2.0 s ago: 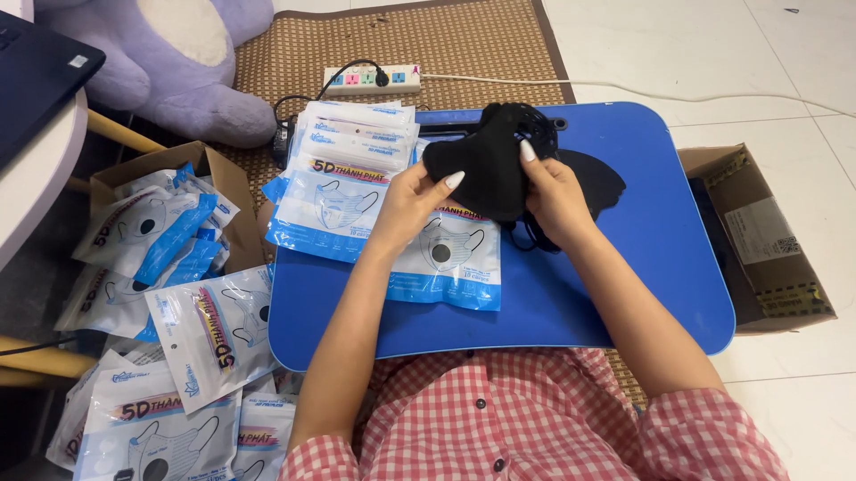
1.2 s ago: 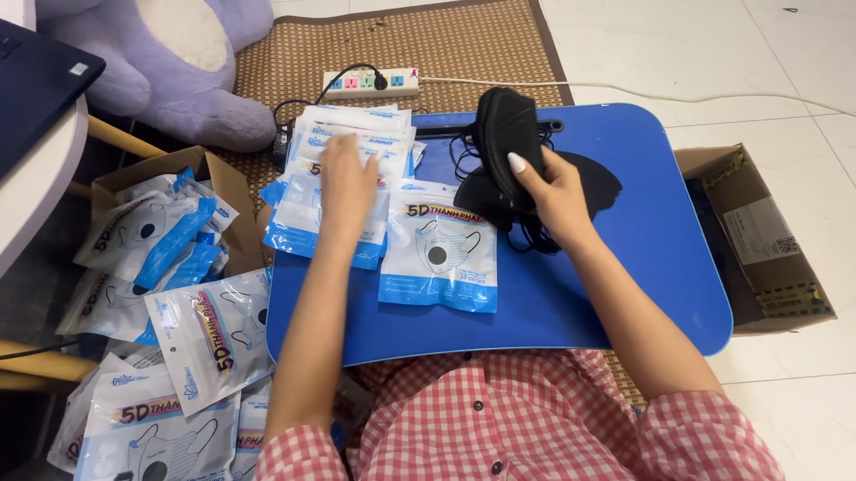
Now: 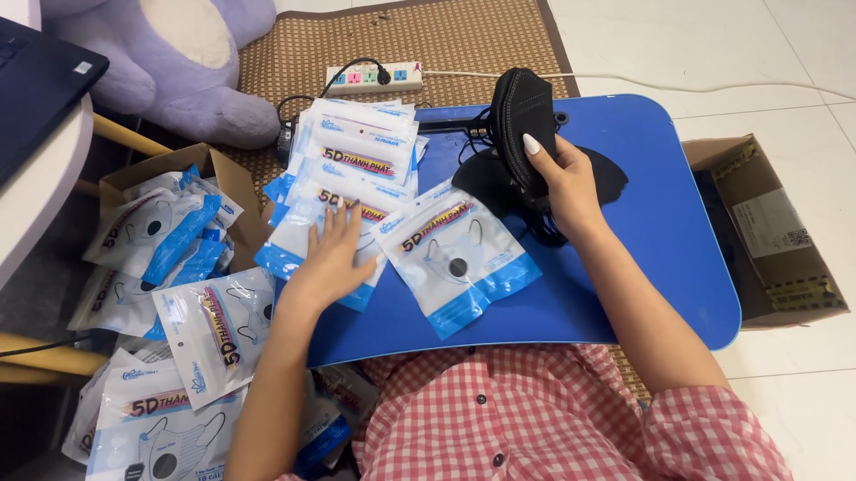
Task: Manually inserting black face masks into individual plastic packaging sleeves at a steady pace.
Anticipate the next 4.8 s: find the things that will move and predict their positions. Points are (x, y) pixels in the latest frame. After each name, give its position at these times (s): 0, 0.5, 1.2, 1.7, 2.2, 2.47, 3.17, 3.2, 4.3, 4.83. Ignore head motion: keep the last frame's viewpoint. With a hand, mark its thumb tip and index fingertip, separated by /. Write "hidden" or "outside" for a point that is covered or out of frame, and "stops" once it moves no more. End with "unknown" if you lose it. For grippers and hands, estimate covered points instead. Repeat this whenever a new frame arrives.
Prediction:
stack of black face masks: (523, 126) (525, 124) (528, 124) (525, 125) (462, 195) (464, 195) hidden hidden hidden hidden
blue and white plastic mask sleeve: (329, 237) (326, 243) (363, 207) (386, 207) (375, 196) (384, 188) (429, 164) (435, 167) (386, 203) (409, 276)
left hand: (374, 261)/(356, 204) (332, 262)/(344, 232) (254, 113)/(232, 97) (428, 235)/(421, 224) (443, 219)/(424, 198) (413, 196)/(414, 194) (493, 212)/(494, 203) (494, 212)/(494, 204) (361, 191)/(349, 169) (372, 243)/(343, 234)
right hand: (530, 142)/(522, 142) (531, 141)/(523, 144) (534, 139)/(526, 139) (534, 141)/(524, 144) (484, 204)/(467, 196) (478, 204)/(472, 198) (493, 200)/(480, 188) (492, 193)/(481, 183) (478, 305)/(452, 237) (506, 228)/(496, 201)

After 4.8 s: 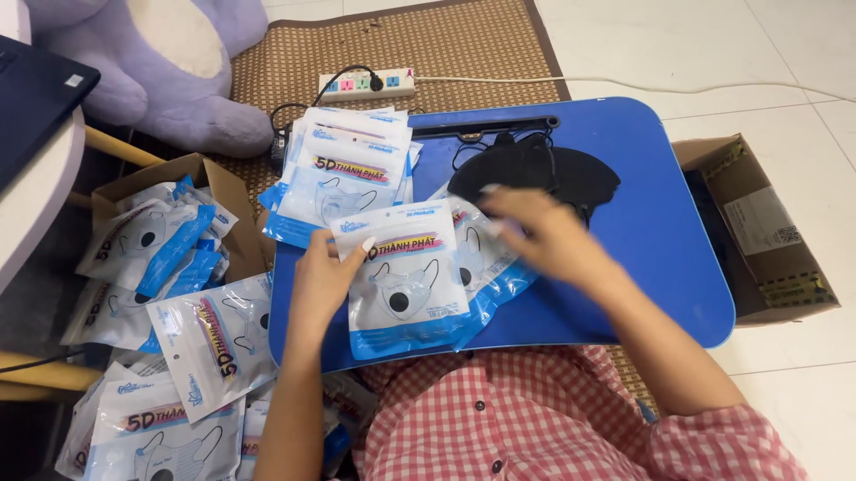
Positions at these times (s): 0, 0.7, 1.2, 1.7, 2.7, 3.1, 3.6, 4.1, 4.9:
large bundle of black masks: hidden hidden hidden hidden (753, 232) (834, 124) (565, 195) (543, 199) (529, 213)
black folded face mask: hidden hidden hidden hidden hidden hidden hidden (544, 167) (445, 177)
left hand: (367, 248)/(339, 239) (339, 216)/(334, 193) (333, 214)/(334, 194) (338, 217)/(341, 200) (345, 215)/(345, 189) (440, 217)/(453, 178) (469, 228)/(473, 198) (455, 189)/(462, 169) (405, 166)/(418, 155)
right hand: (500, 231)/(490, 204) (725, 276)/(729, 288) (677, 272)/(684, 275) (662, 248)/(674, 242) (781, 211)/(803, 194) outside (594, 171)/(614, 120) (562, 148)/(563, 128) (486, 179)/(503, 121)

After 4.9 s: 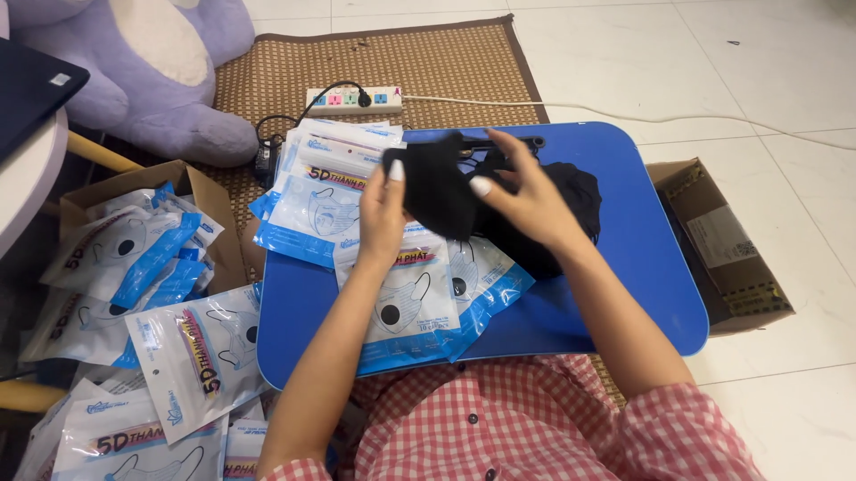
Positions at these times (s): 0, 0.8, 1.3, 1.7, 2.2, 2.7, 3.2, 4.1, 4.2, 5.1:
black folded face mask: (433, 183) (368, 161) (363, 163) (375, 157) (378, 172) (386, 171) (386, 172) (380, 167) (380, 168) (397, 174)
black folded face mask: hidden hidden (491, 142) (410, 194) hidden hidden hidden hidden hidden hidden
black folded face mask: hidden hidden hidden hidden (505, 126) (461, 91) (397, 161) hidden hidden hidden
black folded face mask: hidden hidden hidden hidden hidden hidden hidden hidden (541, 189) (511, 111)
left hand: (395, 171)/(406, 161) (356, 159)/(362, 154) (352, 159)/(351, 156) (377, 175)/(386, 164) (355, 166)/(378, 161) (366, 169)/(387, 162) (377, 164)/(402, 151) (370, 159)/(367, 160) (371, 157)/(367, 159) (382, 166)/(386, 165)
right hand: (474, 185)/(490, 131) (489, 148)/(496, 116) (505, 139)/(502, 121) (415, 161)/(407, 149) (527, 102)/(541, 68) (489, 111)/(490, 110) (416, 189)/(404, 161) (532, 239)/(542, 198) (527, 265)/(537, 203) (541, 135)/(537, 99)

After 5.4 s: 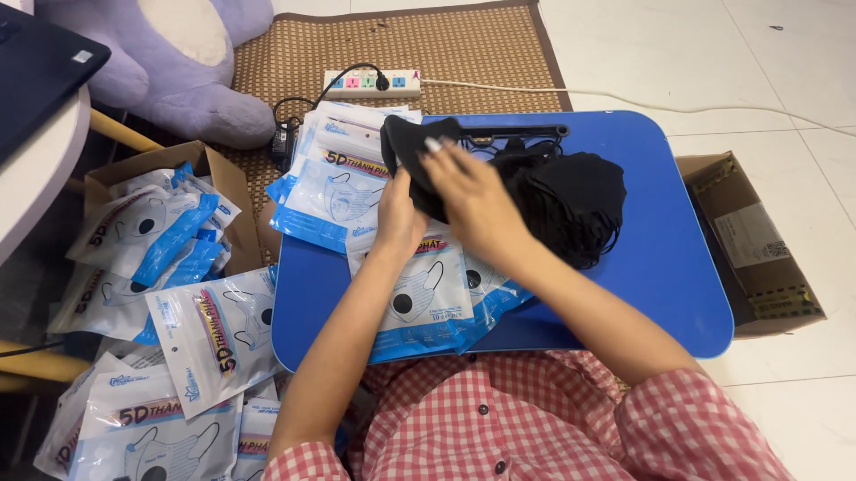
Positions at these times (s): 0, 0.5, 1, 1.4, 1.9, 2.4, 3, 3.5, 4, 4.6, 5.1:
black folded face mask: hidden hidden (572, 173) (639, 124) (484, 132) (434, 156) hidden hidden hidden hidden hidden
black folded face mask: hidden hidden hidden hidden hidden hidden (565, 173) (575, 175) (576, 178) (624, 123) (460, 137)
left hand: (406, 158)/(423, 151) (409, 154)/(416, 155) (408, 155)/(412, 152) (408, 163)/(422, 154) (413, 154)/(421, 151) (382, 144)/(423, 133) (414, 154)/(409, 151) (419, 151)/(413, 151) (420, 153)/(413, 153) (412, 165)/(423, 157) (415, 167)/(432, 152)
right hand: (445, 185)/(420, 156) (489, 196)/(488, 154) (572, 201)/(582, 170) (685, 119)/(669, 147) (511, 103)/(508, 96) (465, 175)/(436, 176) (564, 199)/(581, 166) (584, 206)/(579, 176) (579, 209)/(577, 183) (685, 99)/(681, 107) (503, 108)/(509, 85)

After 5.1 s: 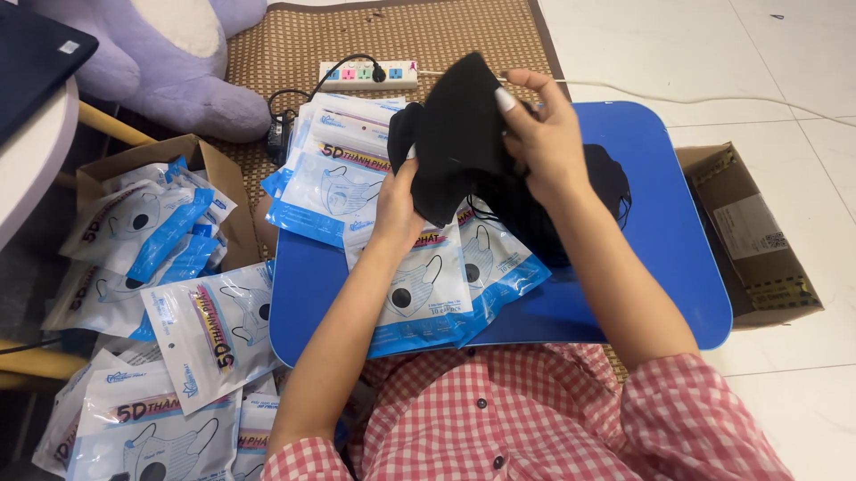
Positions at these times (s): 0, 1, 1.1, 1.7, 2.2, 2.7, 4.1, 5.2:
black folded face mask: (412, 154) (424, 153) stops
black folded face mask: hidden hidden hidden (579, 182) (585, 137) (514, 81) hidden hidden
black folded face mask: hidden hidden hidden hidden hidden hidden (615, 124) (426, 152)
left hand: (414, 162)/(432, 146) (414, 150)/(414, 145) (415, 147)/(414, 142) (421, 149)/(418, 145) (415, 160)/(422, 148) (414, 148)/(418, 145) stops
right hand: (504, 101)/(510, 78) (495, 173)/(486, 149) (541, 162)/(545, 136) (605, 174)/(607, 167) (627, 118)/(628, 106) (559, 104)/(558, 71) (660, 129)/(648, 153) (496, 128)/(488, 110)

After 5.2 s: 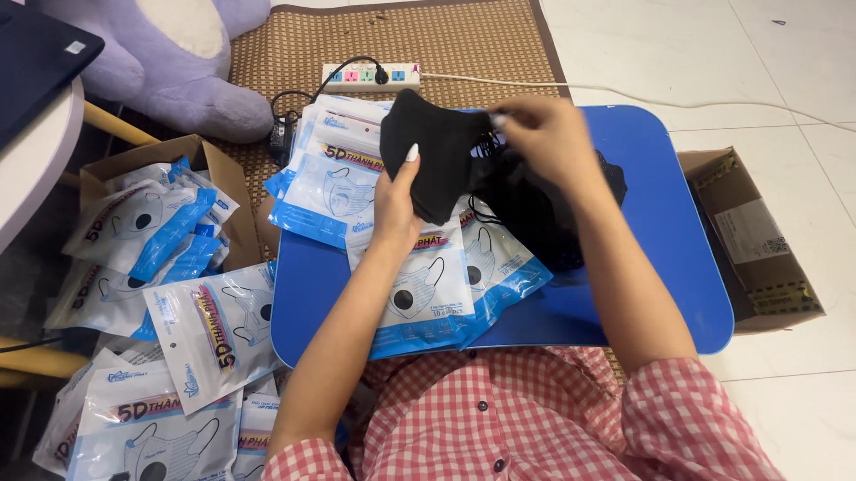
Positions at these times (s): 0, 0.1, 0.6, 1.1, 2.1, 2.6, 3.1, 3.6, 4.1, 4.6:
black folded face mask: hidden hidden hidden (566, 174) (509, 134) (443, 150) hidden hidden hidden hidden
black folded face mask: hidden hidden hidden hidden hidden hidden hidden (566, 177) (511, 138) (443, 151)
right hand: (502, 129)/(495, 111) (541, 116)/(534, 93) (557, 218)/(568, 174) (566, 198)/(566, 185) (519, 137)/(523, 129) (475, 142)/(478, 137) (537, 200)/(559, 168) (578, 159)/(576, 149) (541, 120)/(525, 125) (502, 131)/(497, 112)

